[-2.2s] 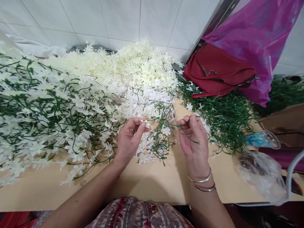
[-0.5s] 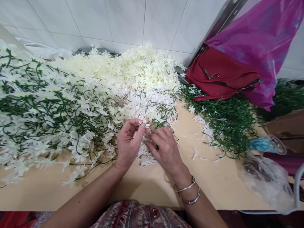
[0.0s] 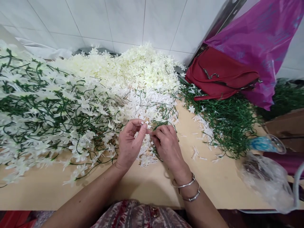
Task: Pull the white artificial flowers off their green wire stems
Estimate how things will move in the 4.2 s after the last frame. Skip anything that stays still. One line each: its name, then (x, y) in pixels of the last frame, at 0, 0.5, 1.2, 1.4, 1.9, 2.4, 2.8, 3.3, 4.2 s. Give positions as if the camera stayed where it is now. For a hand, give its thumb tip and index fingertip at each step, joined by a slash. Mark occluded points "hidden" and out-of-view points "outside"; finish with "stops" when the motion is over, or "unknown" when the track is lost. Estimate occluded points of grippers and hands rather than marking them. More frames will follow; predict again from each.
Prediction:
green branched wire stem: (160, 130) (163, 138) (161, 139) (159, 137) (162, 141) stops
white artificial flower: (147, 125) (150, 127) (146, 123) (147, 124) (153, 126) (152, 124) (151, 124) (156, 129) (157, 128)
left hand: (147, 124)/(145, 125) (151, 127)/(149, 125) (146, 122)/(144, 121) (147, 124)/(147, 123) (151, 127)/(151, 126) (149, 125)/(148, 124) (149, 125)/(148, 124) (154, 130)/(155, 129) (155, 130)/(156, 130)
right hand: (153, 133)/(150, 136) (168, 126)/(170, 126) (161, 130)/(158, 129) (159, 132)/(152, 132) (166, 127)/(165, 127) (163, 127)/(163, 126) (161, 129)/(161, 129) (161, 131)/(161, 134) (158, 131)/(160, 129)

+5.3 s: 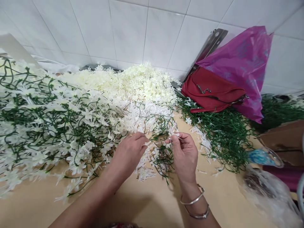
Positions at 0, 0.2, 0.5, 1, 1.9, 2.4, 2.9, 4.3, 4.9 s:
white artificial flower: (172, 137) (172, 137) (165, 137) (176, 136) (180, 134) (177, 133) (175, 133) (157, 145) (163, 141)
left hand: (146, 143)/(150, 144) (144, 145)/(145, 148) (145, 139)/(145, 140) (147, 143)/(150, 139) (151, 136)/(154, 132) (158, 130)/(159, 131) unknown
right hand: (172, 134)/(174, 137) (171, 135)/(173, 137) (166, 136)/(167, 136) (177, 133)/(176, 135) (181, 132)/(182, 134) (177, 132)/(178, 134) (174, 134)/(175, 135) (159, 143)/(157, 145) (163, 140)/(164, 140)

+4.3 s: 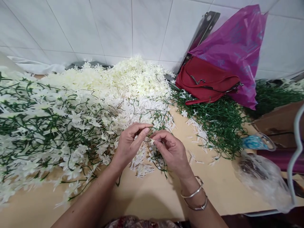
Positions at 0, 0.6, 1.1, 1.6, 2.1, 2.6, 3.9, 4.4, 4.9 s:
white artificial flower: (153, 142) (159, 137) (158, 138) (158, 139) (155, 140) (156, 138) (155, 138) hidden hidden
left hand: (149, 129)/(152, 127) (154, 132)/(153, 132) (154, 133)/(154, 134) (156, 135)/(155, 137) (156, 136)/(154, 139) (154, 136)/(155, 139) (156, 138)/(154, 142) (140, 123)/(137, 115) (138, 128)/(143, 122)
right hand: (154, 140)/(153, 141) (158, 136)/(160, 136) (158, 137)/(159, 138) (157, 137)/(159, 138) (155, 138)/(158, 139) (155, 137)/(158, 138) (154, 138)/(157, 138) (171, 129)/(172, 128) (162, 134)/(163, 137)

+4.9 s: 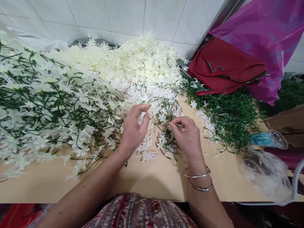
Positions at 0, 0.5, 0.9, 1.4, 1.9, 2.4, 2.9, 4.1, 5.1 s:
white artificial flower: hidden (154, 115) (158, 117) (151, 113) (158, 120) (158, 119) (150, 115) (158, 118) (163, 120)
left hand: (146, 114)/(152, 108) (156, 117)/(160, 116) (161, 120)/(159, 115) (152, 112)/(154, 107) (160, 121)/(161, 121) (160, 120)/(161, 121) (151, 111)/(152, 111) (157, 118)/(156, 120) (158, 118)/(160, 116)
right hand: (169, 123)/(169, 126) (174, 120)/(174, 121) (161, 129)/(160, 129) (154, 132)/(156, 134) (171, 120)/(172, 119) (169, 122)/(171, 122) (164, 123)/(166, 123) (161, 120)/(162, 120) (165, 121)/(171, 122)

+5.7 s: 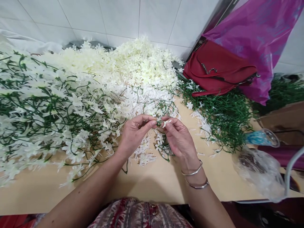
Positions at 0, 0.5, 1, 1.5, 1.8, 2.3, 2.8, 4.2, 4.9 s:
white artificial flower: (166, 123) (163, 125) (164, 125) (161, 125) (158, 126) (160, 124) (161, 125) hidden hidden
white artificial flower: hidden hidden hidden hidden hidden hidden hidden (151, 115) (160, 130)
left hand: (157, 122)/(156, 121) (160, 123)/(159, 122) (161, 123)/(160, 125) (160, 125)/(159, 128) (159, 126)/(158, 128) (161, 125)/(159, 128) (160, 126)/(159, 129) (150, 119)/(154, 115) (159, 127)/(165, 124)
right hand: (165, 124)/(168, 125) (162, 125)/(164, 124) (163, 125)/(164, 125) (160, 127)/(163, 126) (158, 127)/(161, 127) (161, 127)/(163, 126) (162, 127)/(163, 128) (164, 129)/(165, 133) (160, 133)/(160, 131)

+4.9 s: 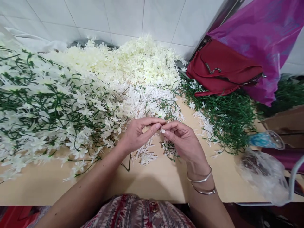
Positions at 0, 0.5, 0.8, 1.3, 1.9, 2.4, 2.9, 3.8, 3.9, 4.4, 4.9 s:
white artificial flower: (162, 129) (159, 120) (160, 123) (159, 121) (162, 123) (165, 125) (162, 127) (178, 125) (176, 125) (168, 128) (163, 127)
left hand: (161, 126)/(167, 123) (157, 121)/(154, 123) (159, 124)/(157, 125) (161, 123)/(158, 124) (164, 126)/(163, 127) (151, 116)/(148, 113) (157, 118)/(161, 116) (158, 121)/(161, 118) (158, 121)/(160, 121) (163, 125)/(162, 126) (163, 125)/(161, 129)
right hand: (162, 131)/(162, 129) (166, 124)/(169, 122) (165, 124)/(169, 125) (163, 126)/(164, 126) (165, 124)/(165, 120) (165, 123)/(164, 125) (162, 125)/(162, 125) (176, 122)/(177, 123) (175, 122)/(176, 123) (167, 126)/(169, 126) (164, 126)/(166, 127)

